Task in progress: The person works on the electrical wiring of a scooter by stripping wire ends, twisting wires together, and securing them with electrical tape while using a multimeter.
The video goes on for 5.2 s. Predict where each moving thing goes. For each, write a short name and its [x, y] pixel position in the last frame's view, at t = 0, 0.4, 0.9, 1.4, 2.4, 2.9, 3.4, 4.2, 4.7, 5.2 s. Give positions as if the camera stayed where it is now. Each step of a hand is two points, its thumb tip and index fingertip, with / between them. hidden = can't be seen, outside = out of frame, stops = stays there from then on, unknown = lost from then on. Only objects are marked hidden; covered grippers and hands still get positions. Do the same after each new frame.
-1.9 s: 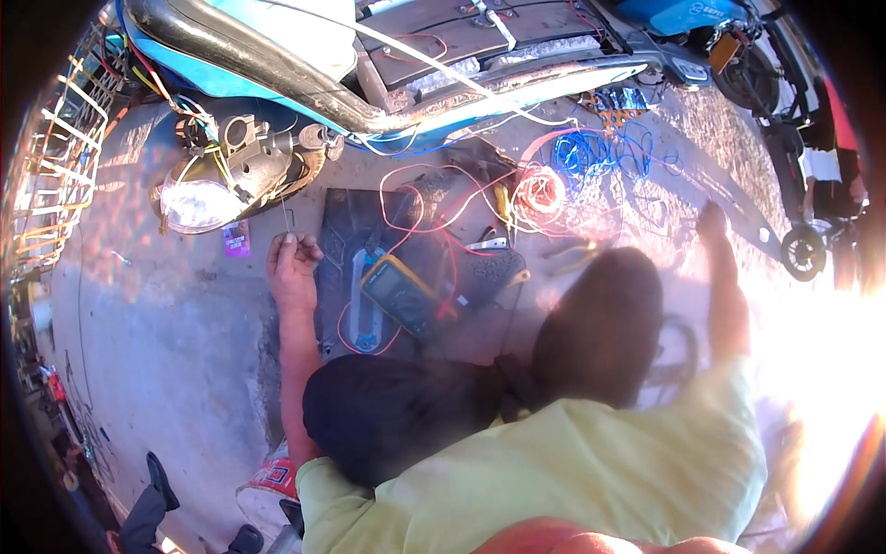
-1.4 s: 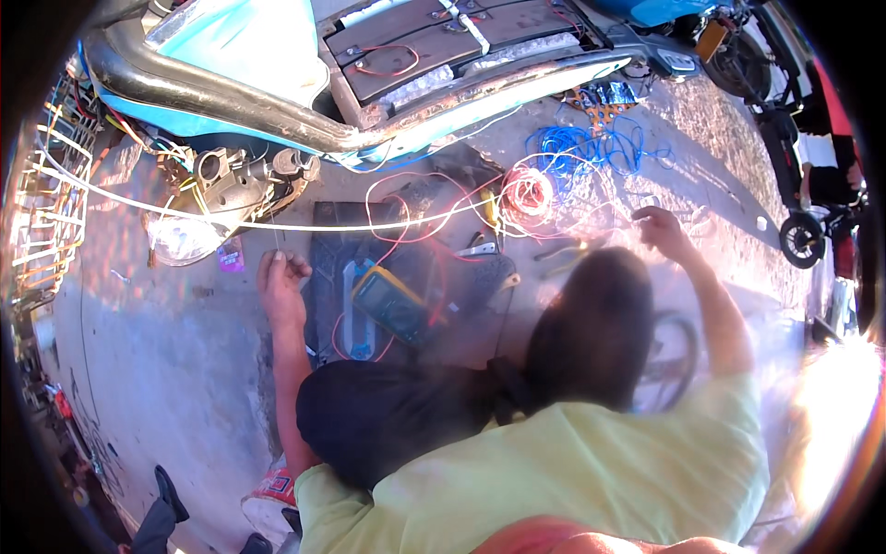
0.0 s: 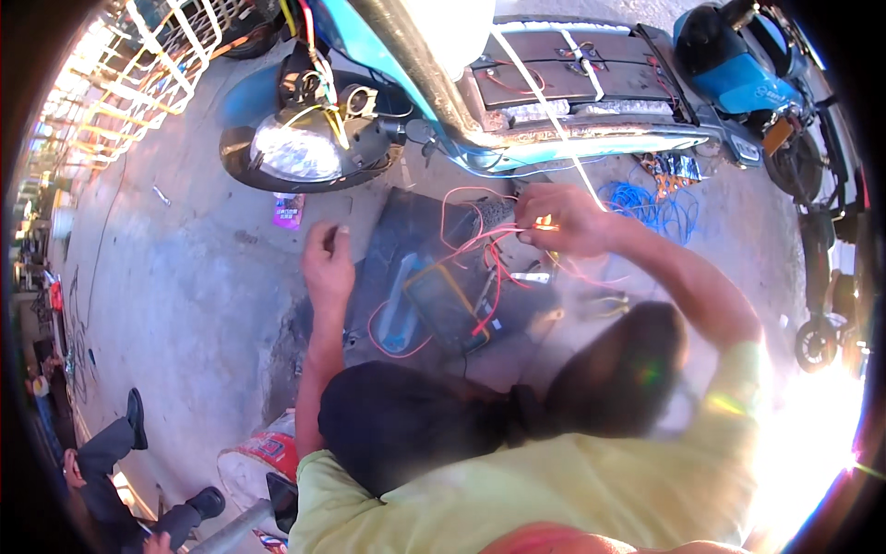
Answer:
red and pale pink wires: [496, 235] [443, 267] [446, 253] [469, 258] [473, 250] [477, 244] [491, 241] [489, 260] [488, 238] [486, 240]
thin stiff grey cable: hidden [407, 170] [407, 170] [407, 170] [407, 170] [407, 170] [423, 165] [407, 168] [412, 167] [441, 190]
left hand: [336, 230]/[330, 223] [439, 264]/[460, 266] [406, 249]/[421, 240] [443, 264]/[455, 253] [464, 283]/[472, 268] [447, 243]/[455, 235] [420, 205]/[423, 202] [398, 183]/[403, 183] [423, 187]/[426, 182] [462, 212]/[465, 202]
right hand: [532, 238]/[530, 231] [463, 252]/[461, 244] [486, 209]/[484, 210] [501, 304]/[496, 298] [462, 236]/[464, 242] [464, 257]/[466, 268] [481, 228]/[483, 232] [449, 208]/[451, 202] [472, 195]/[474, 203] [478, 212]/[485, 220]

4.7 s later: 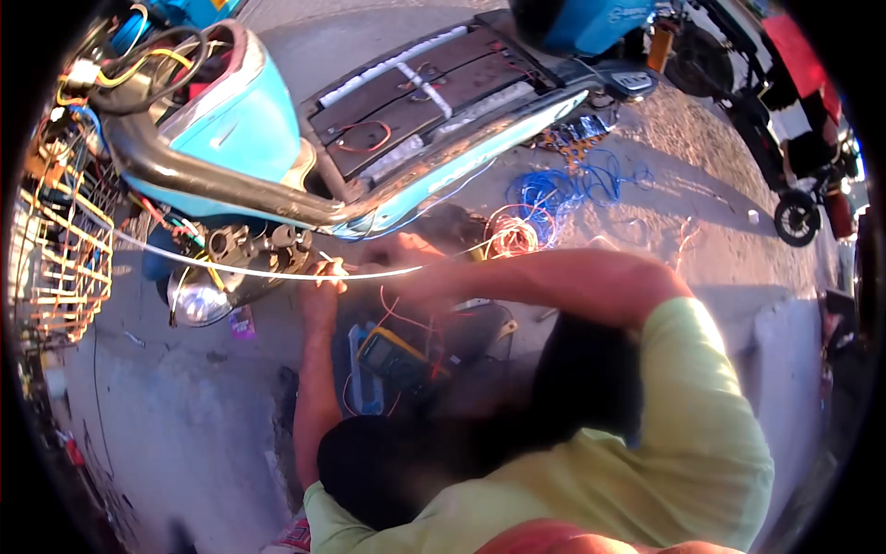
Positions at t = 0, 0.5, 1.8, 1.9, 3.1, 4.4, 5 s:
red and pale pink wires: [395, 298] [397, 298] [403, 325] [405, 330] [413, 309] [402, 315] [422, 311]
thin stiff grey cable: [318, 255] [337, 274] [350, 266] [342, 271] [338, 275] [332, 280] [332, 279]
left hand: [337, 268]/[339, 261] [366, 283]/[366, 272] [384, 287]/[384, 281] [382, 286]/[382, 281] [369, 294]/[374, 290] [361, 291]/[365, 289] [361, 292]/[364, 290]
right hand: [361, 269]/[372, 270] [378, 278]/[391, 279] [401, 294]/[402, 299] [398, 295]/[399, 296] [389, 297]/[393, 299] [379, 302]/[381, 297] [380, 296]/[387, 304]

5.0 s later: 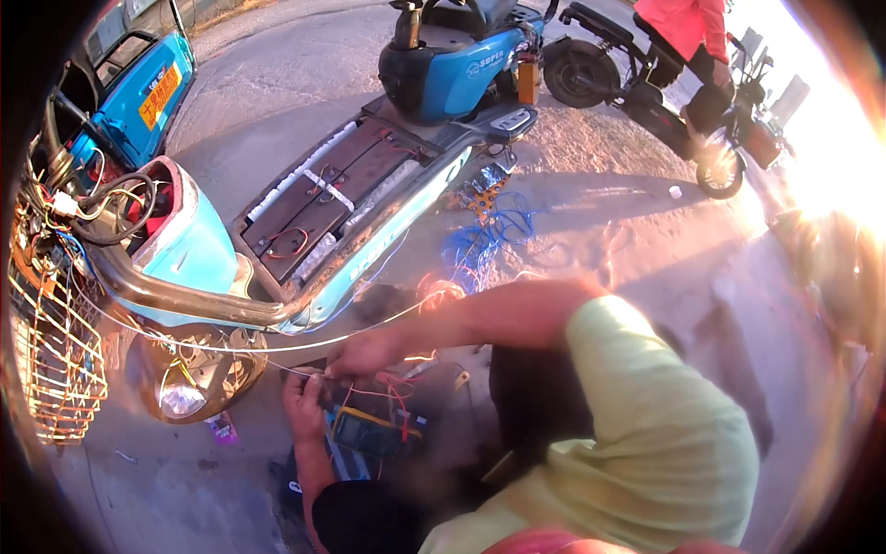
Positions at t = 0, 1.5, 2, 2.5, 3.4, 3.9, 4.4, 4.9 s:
red and pale pink wires: [371, 381] [360, 382] [374, 370] [371, 373] [391, 361] [340, 372] [341, 369] [334, 383]
thin stiff grey cable: [288, 368] [274, 384] hidden hidden hidden hidden hidden hidden
left hand: [316, 375]/[318, 373] [296, 376]/[299, 381] [295, 352]/[298, 357] [298, 356]/[299, 362] [307, 359]/[311, 368] [312, 353]/[309, 352] [325, 352]/[323, 352] [330, 498]/[343, 497]
right hand: [330, 374]/[339, 381] [311, 387]/[314, 387] [320, 366]/[315, 362] [321, 373]/[319, 366] [326, 360]/[321, 362] [325, 355]/[326, 353] [328, 347]/[333, 345] [331, 362]/[337, 366]

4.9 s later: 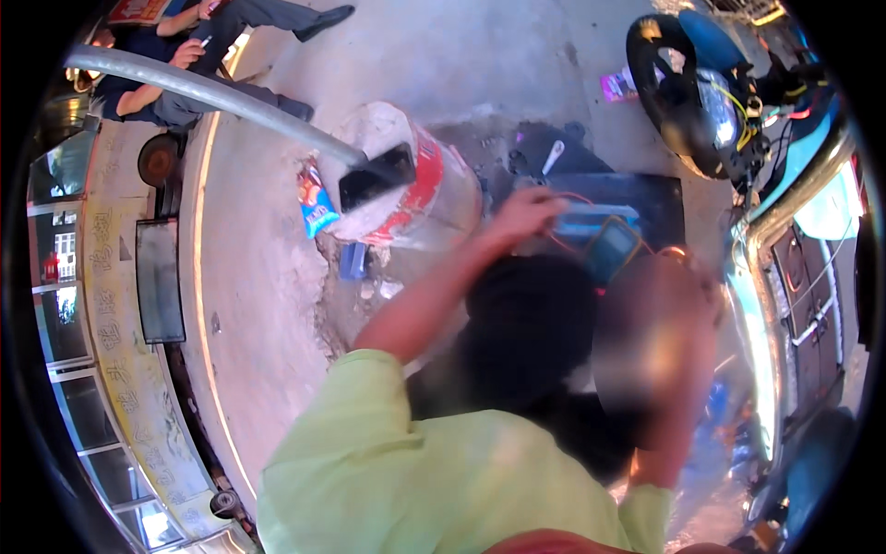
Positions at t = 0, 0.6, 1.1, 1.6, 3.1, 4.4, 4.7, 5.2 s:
red and pale pink wires: [674, 255] [666, 269] [656, 269] [691, 271] [679, 281] [695, 302] [702, 326] [692, 353]
thin stiff grey cable: hidden [711, 220] hidden hidden [703, 228] [720, 279] [720, 308] [722, 338]
black electrical tape roll: hidden hidden hidden hidden hidden [600, 204] [609, 207] [656, 290]
left hand: [563, 203]/[559, 214] [460, 337]/[458, 327] [457, 378]/[453, 360] [445, 403]/[425, 375] [366, 295]/[373, 287] [608, 222]/[604, 198] [611, 218]/[609, 200] [657, 326]/[662, 318]
right hand: [695, 264]/[687, 263] [693, 252]/[683, 249] [694, 227]/[688, 218] [720, 222]/[714, 217] [693, 266]/[688, 267] [719, 315]/[719, 308] [713, 360]/[709, 359] [699, 380]/[694, 377]

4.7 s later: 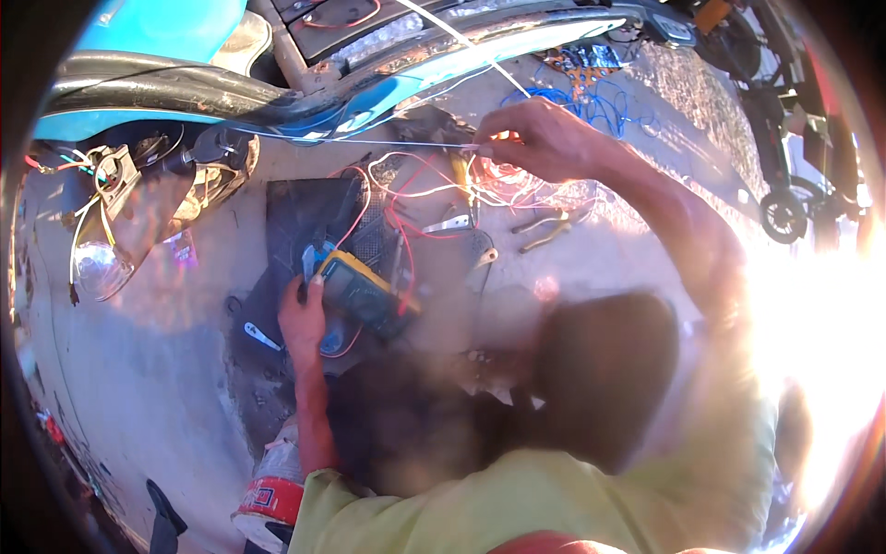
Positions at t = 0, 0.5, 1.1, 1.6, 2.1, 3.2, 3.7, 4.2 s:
red and pale pink wires: [436, 173] [473, 209] [510, 201] [503, 258] [533, 264] [524, 272] [512, 266] [489, 249]
thin stiff grey cable: [408, 143] [448, 153] [449, 62] [414, 186] [449, 181] [439, 197] [433, 190] [406, 198]
black electrical tape roll: [306, 281] [404, 204] [358, 305] [440, 244] [451, 246] [396, 219] [440, 224] [435, 239]
left hand: [316, 281]/[300, 277] [449, 202]/[439, 192] [351, 282]/[357, 268] [420, 246]/[416, 219] [439, 252]/[423, 209] [372, 213]/[366, 197] [459, 239]/[471, 206] [446, 259]/[425, 212]
right hand: [486, 151]/[485, 152] [517, 197]/[512, 198] [559, 106]/[543, 117] [501, 236]/[485, 245] [520, 237]/[503, 245] [511, 259]/[491, 264] [498, 242]/[477, 249] [493, 248]/[478, 241]

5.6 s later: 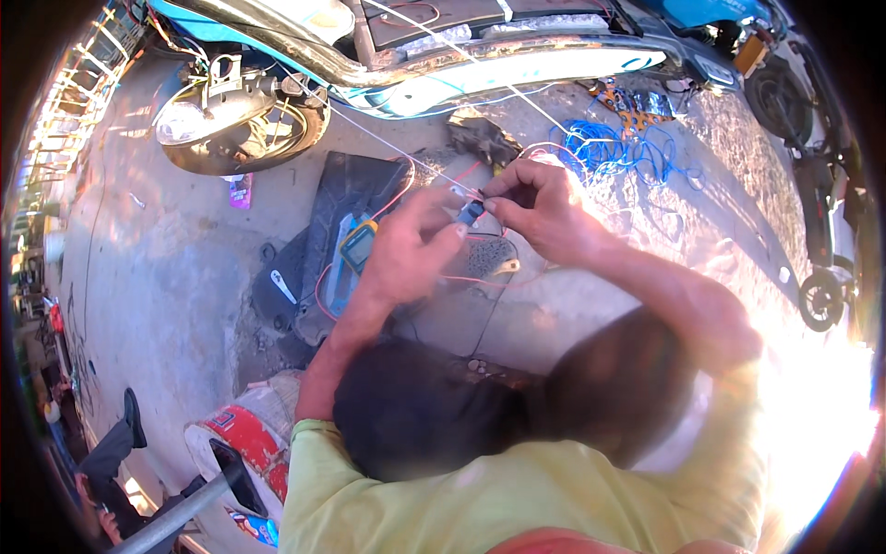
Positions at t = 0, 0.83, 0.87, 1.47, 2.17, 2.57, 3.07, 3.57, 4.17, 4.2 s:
red and pale pink wires: [485, 208] [466, 239] [466, 237] [459, 223] [469, 216] [470, 215] [453, 221] [457, 222] [533, 229] [532, 230]
thin stiff grey cable: [422, 163] [384, 137] [384, 136] [388, 166] [401, 160] [392, 150] [394, 157] [389, 151] [455, 141] [453, 142]
black electrical tape roll: [465, 212] [459, 179] [459, 178] [464, 212] [469, 219] [465, 209] [495, 208] [499, 205] [509, 181] [507, 182]
left hand: [456, 226]/[458, 206] [455, 179]/[443, 163] [454, 177]/[442, 160] [429, 211]/[425, 182] [465, 218]/[468, 215] [456, 213]/[455, 199] outside/[494, 57] outside/[528, 6] [481, 193]/[491, 148] [486, 190]/[496, 139]
right hand: [496, 204]/[490, 199] [490, 237]/[484, 231] [490, 237]/[486, 231] [492, 226]/[493, 225] [492, 219]/[486, 207] [492, 204]/[493, 201] [493, 231]/[482, 231] [496, 229]/[489, 235] [521, 197]/[515, 208] [524, 194]/[517, 205]

